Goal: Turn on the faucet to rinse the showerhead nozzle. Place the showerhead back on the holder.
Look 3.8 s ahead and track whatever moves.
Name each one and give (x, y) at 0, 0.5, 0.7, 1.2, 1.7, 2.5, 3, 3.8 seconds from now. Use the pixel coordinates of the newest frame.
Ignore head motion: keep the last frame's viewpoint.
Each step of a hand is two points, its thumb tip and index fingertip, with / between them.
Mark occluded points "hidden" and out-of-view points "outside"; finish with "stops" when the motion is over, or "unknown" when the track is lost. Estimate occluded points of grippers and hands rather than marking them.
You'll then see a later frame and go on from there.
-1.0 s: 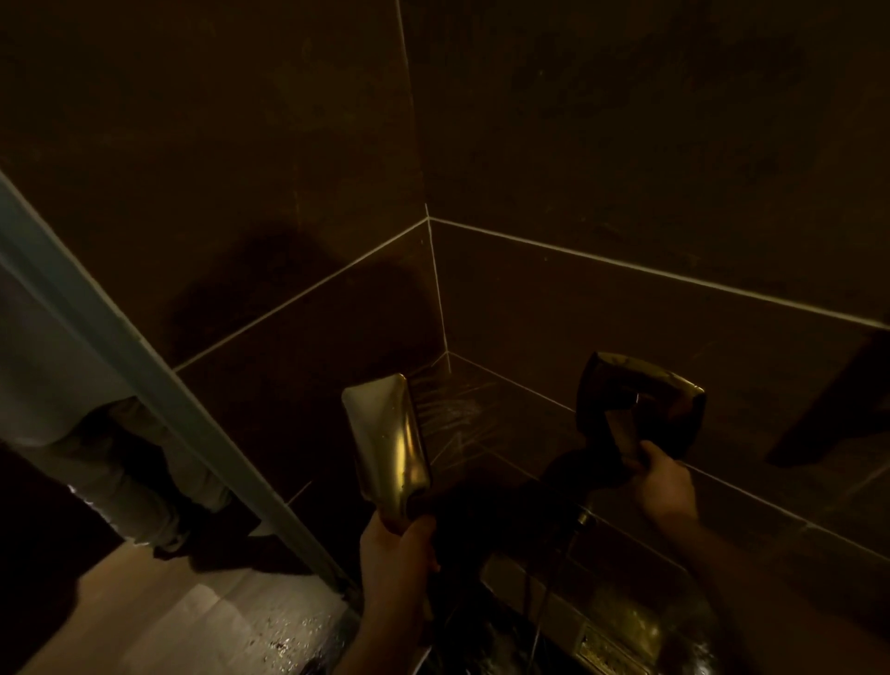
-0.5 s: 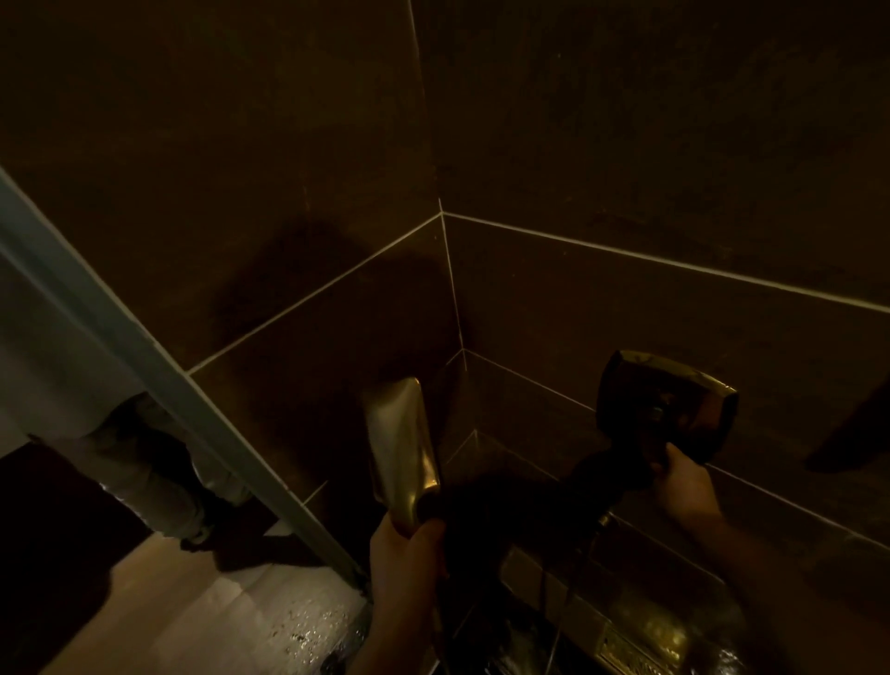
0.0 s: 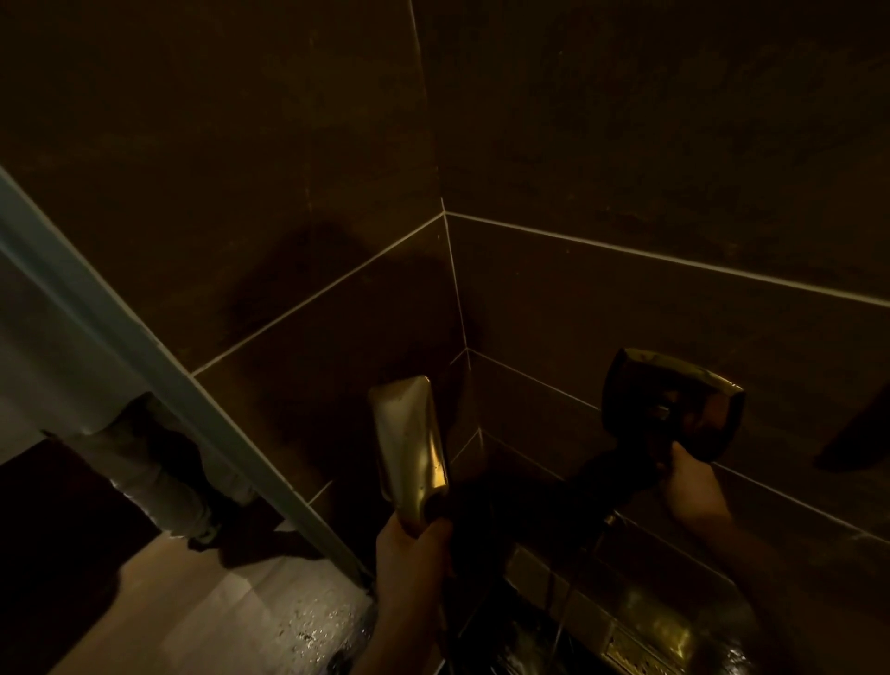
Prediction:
gold handheld showerhead: (412, 462) (484, 450) (627, 464) outside outside hidden hidden hidden
left hand: (449, 525)/(446, 509) (503, 515)/(505, 491) (627, 524)/(639, 523) outside outside unknown
right hand: (667, 476)/(658, 452) (644, 539)/(658, 502) (655, 622)/(662, 595) outside outside unknown

